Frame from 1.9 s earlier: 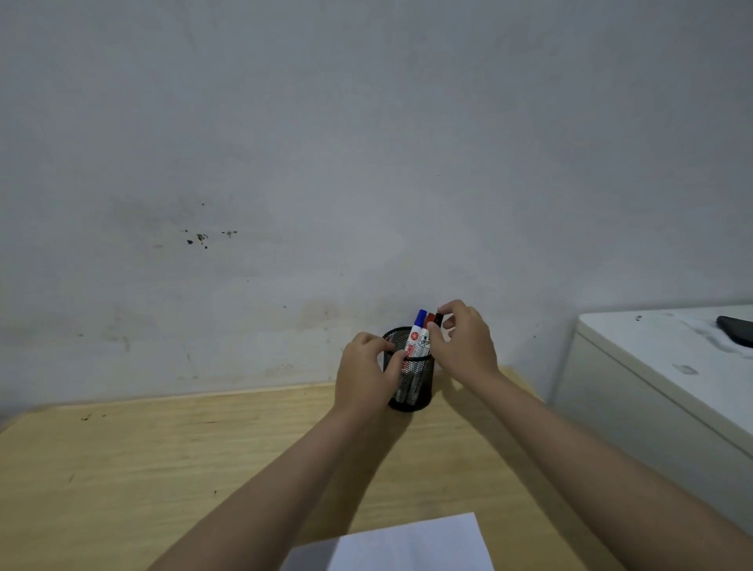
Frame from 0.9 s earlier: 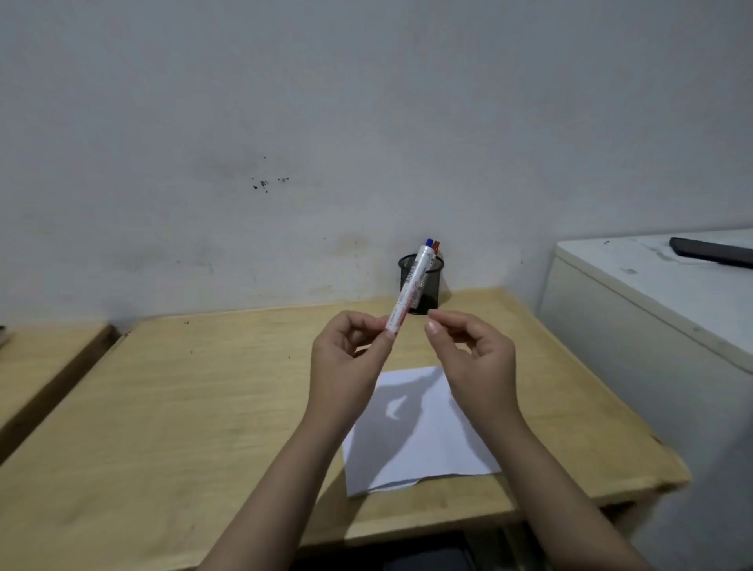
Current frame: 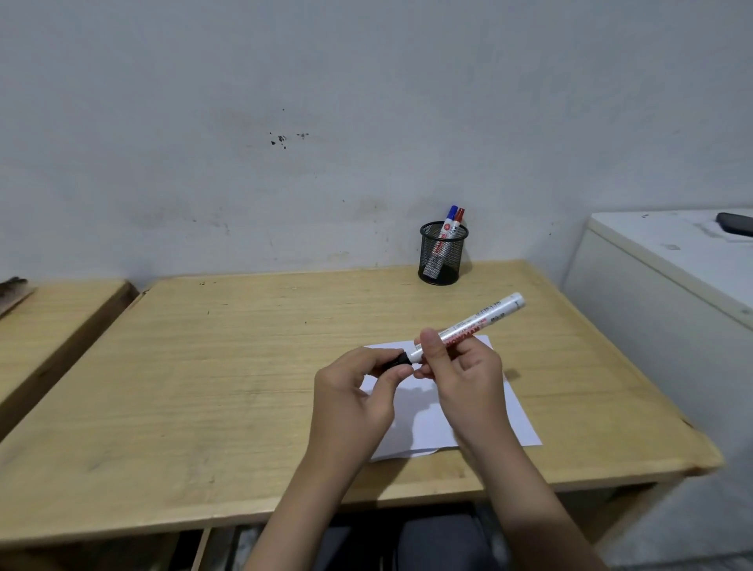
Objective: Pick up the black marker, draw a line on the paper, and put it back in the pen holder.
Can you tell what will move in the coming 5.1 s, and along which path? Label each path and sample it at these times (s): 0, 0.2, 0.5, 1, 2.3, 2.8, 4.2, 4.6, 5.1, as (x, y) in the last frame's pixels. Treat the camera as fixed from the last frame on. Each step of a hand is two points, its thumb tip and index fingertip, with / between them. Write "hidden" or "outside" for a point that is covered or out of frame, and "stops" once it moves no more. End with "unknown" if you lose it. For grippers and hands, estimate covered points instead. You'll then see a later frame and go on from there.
black marker: (456, 332) (457, 325) (493, 292) (484, 307) (402, 332) (399, 332) (451, 299) (457, 296) (410, 286)
black marker cap: (395, 363) (396, 354) (364, 323) (360, 320) (359, 320) (359, 320) (383, 301) (386, 296) (377, 268)
left hand: (406, 364)/(410, 355) (398, 356)/(409, 354) (366, 327)/(368, 324) (355, 322)/(371, 309) (365, 361)/(357, 349) (365, 362)/(357, 348) (376, 303)/(376, 296) (389, 306)/(383, 294) (382, 268)/(377, 258)
right hand: (427, 330)/(414, 343) (422, 327)/(412, 337) (454, 287)/(445, 291) (448, 306)/(441, 311) (365, 327)/(382, 336) (367, 334)/(382, 338) (429, 267)/(430, 294) (429, 266)/(440, 296) (395, 285)/(406, 265)

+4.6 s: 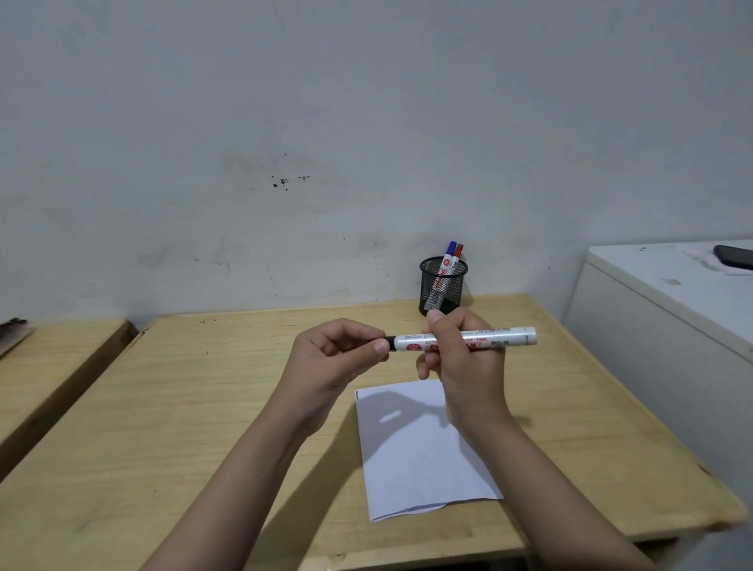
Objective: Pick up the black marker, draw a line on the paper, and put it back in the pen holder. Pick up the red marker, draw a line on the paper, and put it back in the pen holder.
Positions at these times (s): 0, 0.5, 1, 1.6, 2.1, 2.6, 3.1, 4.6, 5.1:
black marker: (459, 340) (411, 327) (480, 223) (456, 277) stops
red marker: (447, 277) (447, 277) (447, 277) (447, 277) (444, 267) (427, 275) (440, 337) (496, 357) (444, 349)
black marker cap: (387, 344) (377, 312) (506, 191) (466, 250) (462, 248) stops
red marker cap: (459, 250) (459, 250) (459, 250) (459, 250) (448, 240) (442, 311) hidden (364, 365) (362, 367)
left hand: (390, 354)/(383, 341) (383, 312)/(377, 301) (426, 255)/(415, 255) (453, 269)/(434, 258) (451, 274)/(421, 248) (430, 285)/(426, 275) (420, 379)/(406, 359) (361, 380)/(369, 371) (376, 417)/(358, 389)
right hand: (430, 311)/(442, 343) (396, 329)/(407, 308) (486, 209)/(507, 181) (456, 258)/(466, 235) (440, 246)/(444, 237) (444, 325)/(445, 323) (430, 333)/(429, 356) (457, 356)/(457, 369) (387, 349)/(407, 351)

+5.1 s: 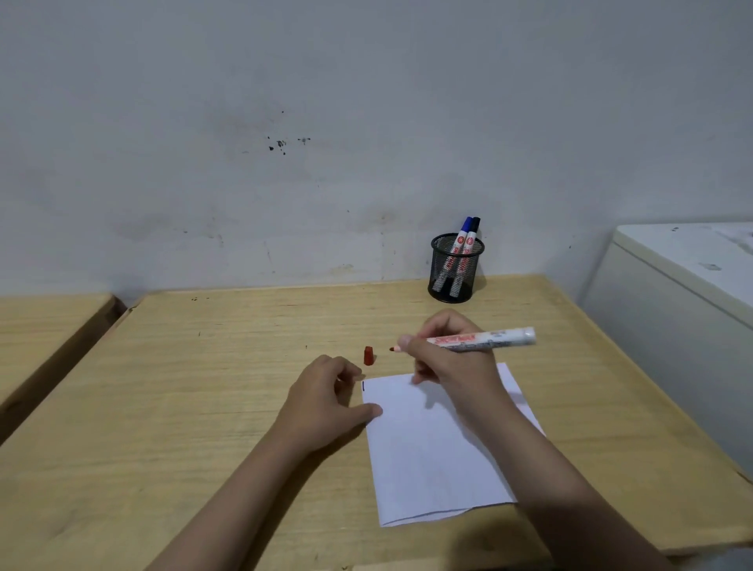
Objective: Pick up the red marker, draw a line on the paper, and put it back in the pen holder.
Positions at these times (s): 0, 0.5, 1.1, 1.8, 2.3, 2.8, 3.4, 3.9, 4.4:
red marker: (464, 341) (419, 358) (414, 362) (438, 355) (471, 329) (484, 325) (435, 296) (482, 233) (477, 236)
red marker cap: (368, 356) (368, 356) (368, 356) (368, 356) (385, 345) (409, 329) (383, 295) (504, 186) (490, 206)
left hand: (383, 411)/(364, 379) (379, 397)/(365, 377) (375, 393)/(367, 379) (375, 393)/(363, 363) (377, 346)/(383, 343) (401, 333)/(407, 324) (381, 294)/(379, 285) (430, 233)/(426, 217) (460, 236)/(445, 226)
right hand: (398, 340)/(421, 343) (378, 346)/(397, 360) (377, 357)/(393, 369) (402, 336)/(418, 353) (433, 298)/(450, 319) (434, 298)/(455, 321) (400, 287)/(414, 331) (496, 203)/(513, 160) (484, 216)/(490, 200)

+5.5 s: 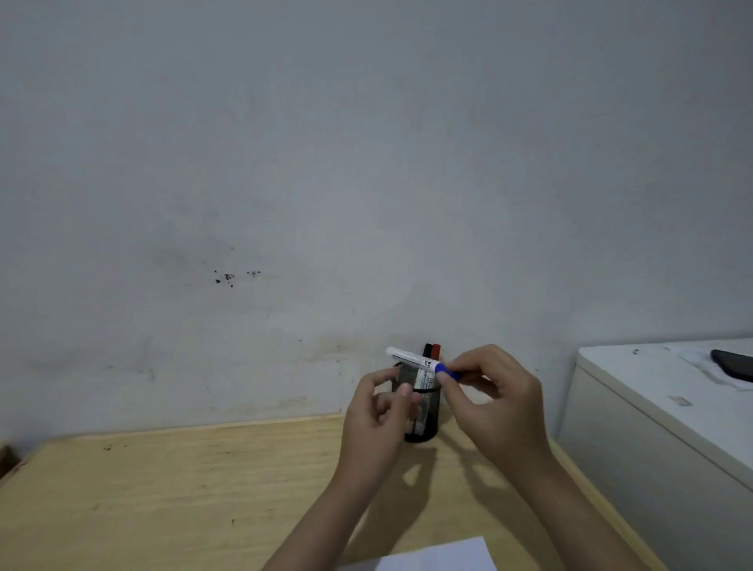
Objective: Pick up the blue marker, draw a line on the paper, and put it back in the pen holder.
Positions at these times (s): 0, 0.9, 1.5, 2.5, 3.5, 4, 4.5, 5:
blue marker: (424, 363) outside outside (475, 562) (371, 537) (368, 534) (403, 526) (436, 523)
blue marker cap: (447, 372) outside outside (297, 541) (294, 545) (294, 545) (295, 537) (309, 524)
left hand: (408, 386)/(405, 373) outside outside (298, 556)/(298, 505) outside outside (305, 554)/(317, 514) (302, 536)/(304, 517)
right hand: (446, 372)/(451, 372) outside outside outside (324, 543)/(345, 558) (324, 558)/(343, 565) (348, 497)/(373, 530) (370, 484)/(385, 526)

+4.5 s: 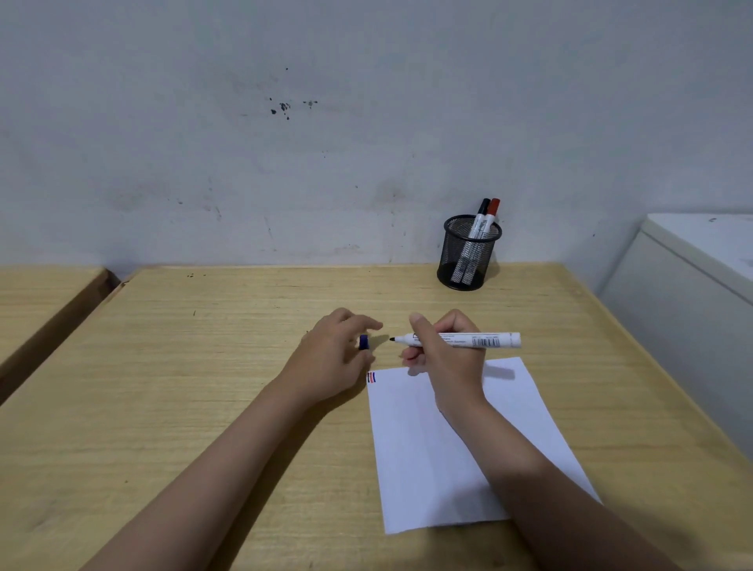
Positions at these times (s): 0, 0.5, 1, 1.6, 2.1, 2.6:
blue marker: (456, 340) (505, 325) (548, 321) (459, 282) (523, 180) (486, 229)
blue marker cap: (364, 341) (394, 310) (434, 326) (433, 265) (555, 138) (504, 203)
left hand: (372, 353)/(381, 328) (389, 318)/(389, 306) (436, 339)/(430, 325) (433, 265)/(427, 233) (475, 229)/(457, 208) (477, 229)/(464, 229)
right hand: (412, 313)/(435, 335) (449, 283)/(464, 313) (470, 278)/(497, 324) (446, 279)/(441, 250) (541, 152)/(559, 129) (496, 210)/(504, 193)

